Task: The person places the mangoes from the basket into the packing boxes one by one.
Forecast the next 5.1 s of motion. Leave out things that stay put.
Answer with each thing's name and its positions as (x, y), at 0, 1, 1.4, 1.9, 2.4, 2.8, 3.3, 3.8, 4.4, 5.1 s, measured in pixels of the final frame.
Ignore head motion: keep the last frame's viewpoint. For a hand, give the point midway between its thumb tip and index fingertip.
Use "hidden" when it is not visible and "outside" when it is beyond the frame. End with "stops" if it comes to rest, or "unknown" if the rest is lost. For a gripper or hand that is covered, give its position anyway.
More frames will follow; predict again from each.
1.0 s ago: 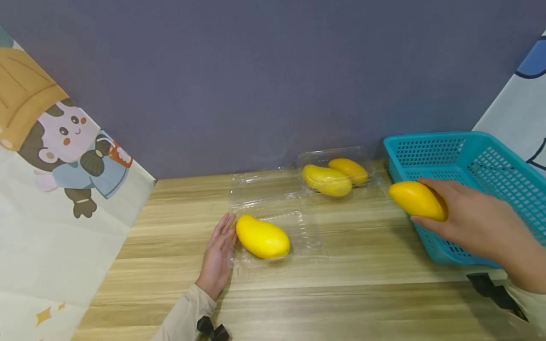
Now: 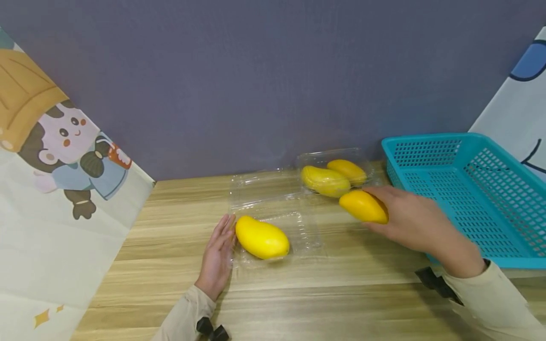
small orange-yellow mango: (364, 207) (328, 216) (316, 218) (302, 220) (294, 223) (296, 228) (289, 224) (292, 224) (286, 227) (282, 244)
clear plastic clamshell box: (274, 223) (274, 223) (274, 223) (274, 223) (274, 223) (274, 223) (274, 223) (274, 223) (268, 225) (263, 237)
large yellow mango: (262, 239) (262, 239) (262, 239) (262, 239) (262, 239) (262, 239) (262, 239) (262, 239) (254, 242) (248, 259)
right hand: (367, 209) (330, 215) (318, 219) (304, 221) (296, 224) (300, 229) (294, 229) (298, 221) (300, 209) (297, 211)

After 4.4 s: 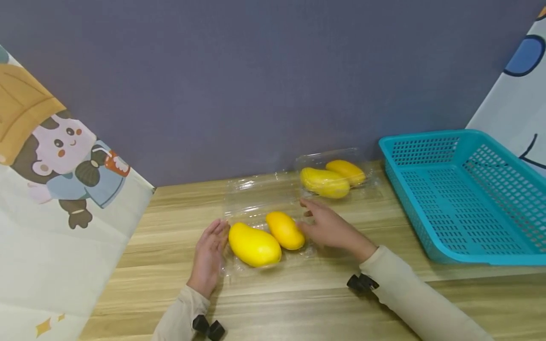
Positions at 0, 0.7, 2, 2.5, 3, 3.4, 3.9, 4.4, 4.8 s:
small orange-yellow mango: (286, 230) (282, 247) (283, 243) (282, 234) (283, 225) (281, 215) stops
clear plastic clamshell box: (267, 228) (263, 241) (258, 235) (258, 230) (261, 226) (261, 218) stops
large yellow mango: (254, 246) (248, 264) (249, 257) (249, 248) (251, 237) (251, 228) stops
left hand: (220, 230) (221, 222) (198, 207) (204, 210) (215, 222) (217, 225) (219, 226) (224, 243) (225, 244)
right hand: (300, 212) (297, 214) (300, 191) (306, 187) (303, 198) (300, 207) (301, 211) (304, 234) (303, 238)

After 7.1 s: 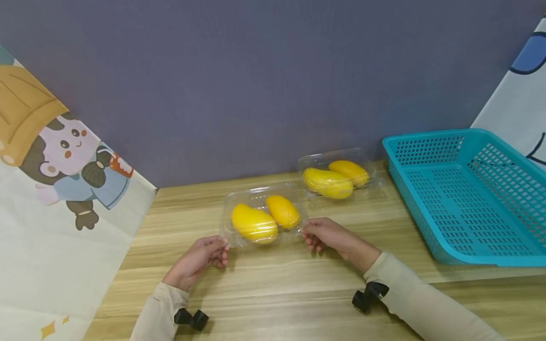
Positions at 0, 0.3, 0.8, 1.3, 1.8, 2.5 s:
left hand: (230, 248) (229, 247) (224, 226) (261, 241) (258, 230) unknown
right hand: (305, 236) (307, 232) (291, 227) (279, 240) (276, 228) unknown

